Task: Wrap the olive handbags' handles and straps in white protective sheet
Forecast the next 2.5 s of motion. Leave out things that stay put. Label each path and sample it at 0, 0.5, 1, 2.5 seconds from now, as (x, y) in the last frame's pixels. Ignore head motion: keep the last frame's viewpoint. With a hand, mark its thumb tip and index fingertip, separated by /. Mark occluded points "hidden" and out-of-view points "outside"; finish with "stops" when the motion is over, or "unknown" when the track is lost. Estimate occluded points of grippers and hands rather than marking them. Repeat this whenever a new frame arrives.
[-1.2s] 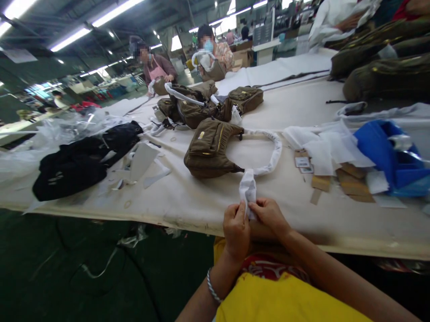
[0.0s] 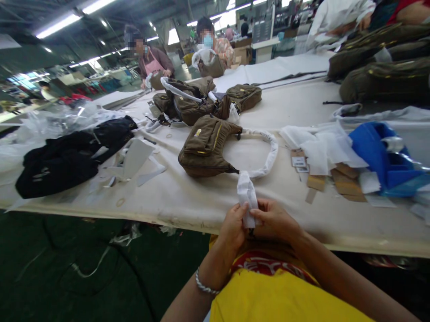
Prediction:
left hand: (251, 202)/(253, 203) (255, 209)/(253, 207) (256, 211)/(255, 208) (254, 217)/(254, 205)
right hand: (251, 211)/(246, 207) (286, 205)/(284, 195) (424, 160)/(424, 168) (252, 209)/(259, 216)

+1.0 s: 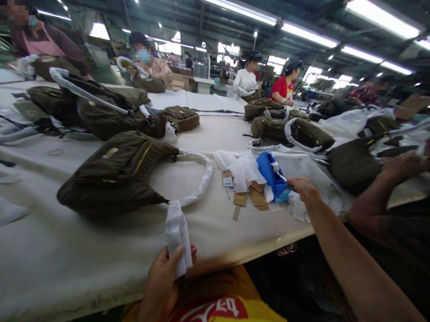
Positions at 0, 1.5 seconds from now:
left hand: (184, 249)/(184, 244) (179, 260)/(180, 243)
right hand: (286, 178)/(287, 183) (177, 249)/(186, 255)

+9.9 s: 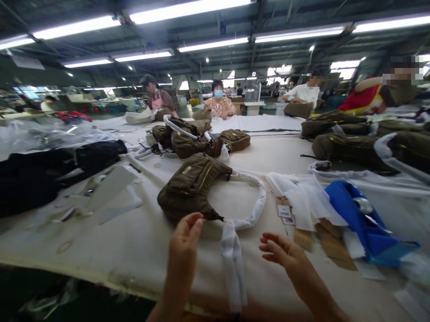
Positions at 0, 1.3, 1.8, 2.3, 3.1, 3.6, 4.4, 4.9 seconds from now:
olive handbag with wrapped handle: (191, 186) hidden (207, 201) (207, 201) (189, 206) (200, 199) (199, 200) (196, 199)
small white protective sheet piece: hidden hidden (403, 290) (405, 297) (251, 207) (250, 209) (249, 215) (243, 214)
right hand: (268, 239)/(263, 236) (315, 263)/(307, 255) (403, 289)/(407, 283) (423, 313)/(424, 316) (254, 212)/(257, 212) (256, 216)/(253, 216) (253, 215)/(252, 223) (247, 214)/(245, 221)

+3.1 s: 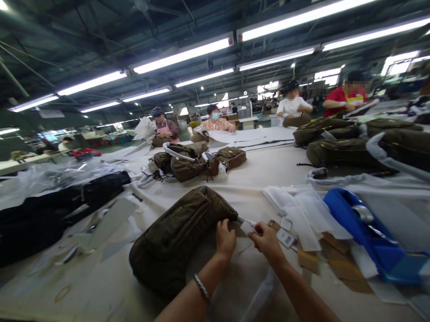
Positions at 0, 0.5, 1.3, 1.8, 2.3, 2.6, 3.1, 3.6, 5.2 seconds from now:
olive handbag with wrapped handle: (178, 237) (188, 228) (187, 229) (184, 228) (178, 230) (173, 231) (182, 226) (192, 221) (207, 225)
small white protective sheet piece: (247, 228) (247, 230) (247, 236) (242, 236) (233, 232) (232, 231) (232, 230) (235, 225) (238, 229)
left hand: (233, 231)/(230, 220) (231, 224)/(235, 224) (235, 223)/(238, 224) (236, 224)/(239, 225) unknown
right hand: (251, 233)/(254, 233) (253, 237)/(251, 238) (251, 236)/(251, 246) (245, 236)/(244, 244) (232, 232)/(232, 235) (232, 232)/(231, 234) (233, 229)/(235, 234) (236, 224)/(236, 231) unknown

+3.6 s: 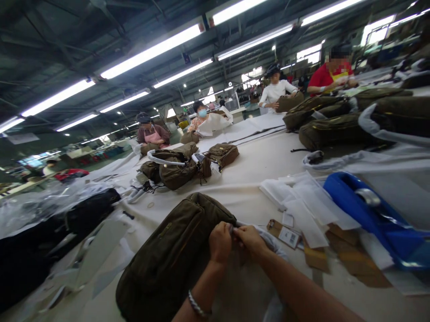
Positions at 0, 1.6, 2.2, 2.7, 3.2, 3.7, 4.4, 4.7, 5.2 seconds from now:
olive handbag with wrapped handle: (171, 252) (173, 257) (172, 256) (170, 252) (182, 239) (182, 242) (188, 236) (186, 240) (169, 267)
small white protective sheet piece: (233, 232) (237, 238) (234, 240) (234, 241) (234, 240) (234, 241) (233, 239) (233, 239) (235, 243)
piece of clear tape: hidden hidden hidden hidden hidden hidden outside outside (246, 257)
left hand: (227, 226)/(230, 232) (236, 246)/(237, 239) (237, 236)/(237, 243) (240, 240)/(235, 250) (238, 243)/(235, 250) (239, 242)/(235, 249) (236, 241)/(233, 248) stops

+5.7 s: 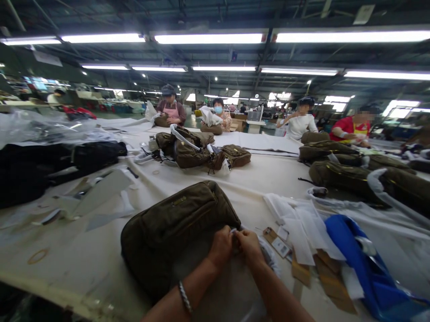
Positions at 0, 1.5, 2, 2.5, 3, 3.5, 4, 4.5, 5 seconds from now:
olive handbag with wrapped handle: (176, 231) hidden (171, 229) (174, 228) (176, 228) (177, 226) (195, 216) (206, 210) (206, 210)
small white protective sheet piece: (234, 233) (231, 236) (232, 238) (233, 236) (236, 235) (228, 240) stops
right hand: (235, 232)/(238, 239) (236, 237)/(236, 240) (238, 238)/(235, 240) (236, 238)/(232, 241) (235, 235)/(236, 241) (238, 235)/(235, 245) (249, 238)/(244, 235) outside (336, 319)/(338, 300)

